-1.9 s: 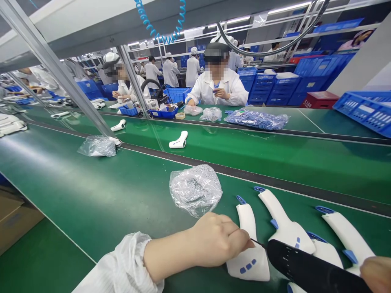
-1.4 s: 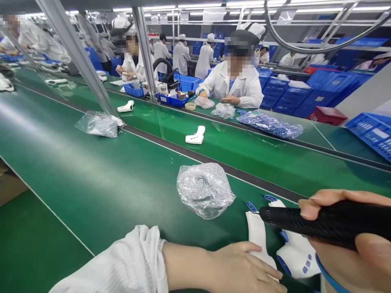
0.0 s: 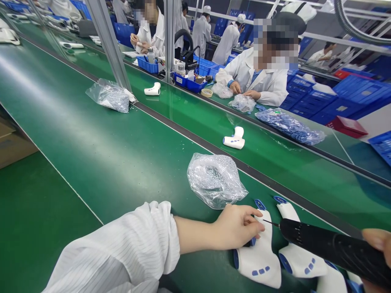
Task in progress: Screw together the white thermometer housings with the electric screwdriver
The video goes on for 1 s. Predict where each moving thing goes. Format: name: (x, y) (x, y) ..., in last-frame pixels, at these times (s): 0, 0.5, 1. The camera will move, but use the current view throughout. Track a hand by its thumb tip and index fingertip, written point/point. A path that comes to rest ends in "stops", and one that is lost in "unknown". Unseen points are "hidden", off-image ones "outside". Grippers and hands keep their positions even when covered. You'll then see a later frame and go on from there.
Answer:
white thermometer housing with blue buttons: (260, 252) (260, 252) (265, 243)
left hand: (265, 229)/(263, 219) (262, 226)/(264, 221) outside

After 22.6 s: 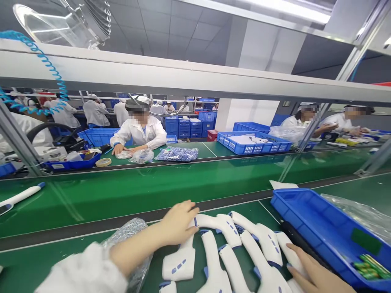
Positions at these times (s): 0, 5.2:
white thermometer housing with blue buttons: (182, 255) (192, 239)
white thermometer housing with blue buttons: (222, 225) (225, 187)
white thermometer housing with blue buttons: (294, 259) (257, 163)
right hand: (288, 264)/(284, 243) (216, 179)/(220, 176)

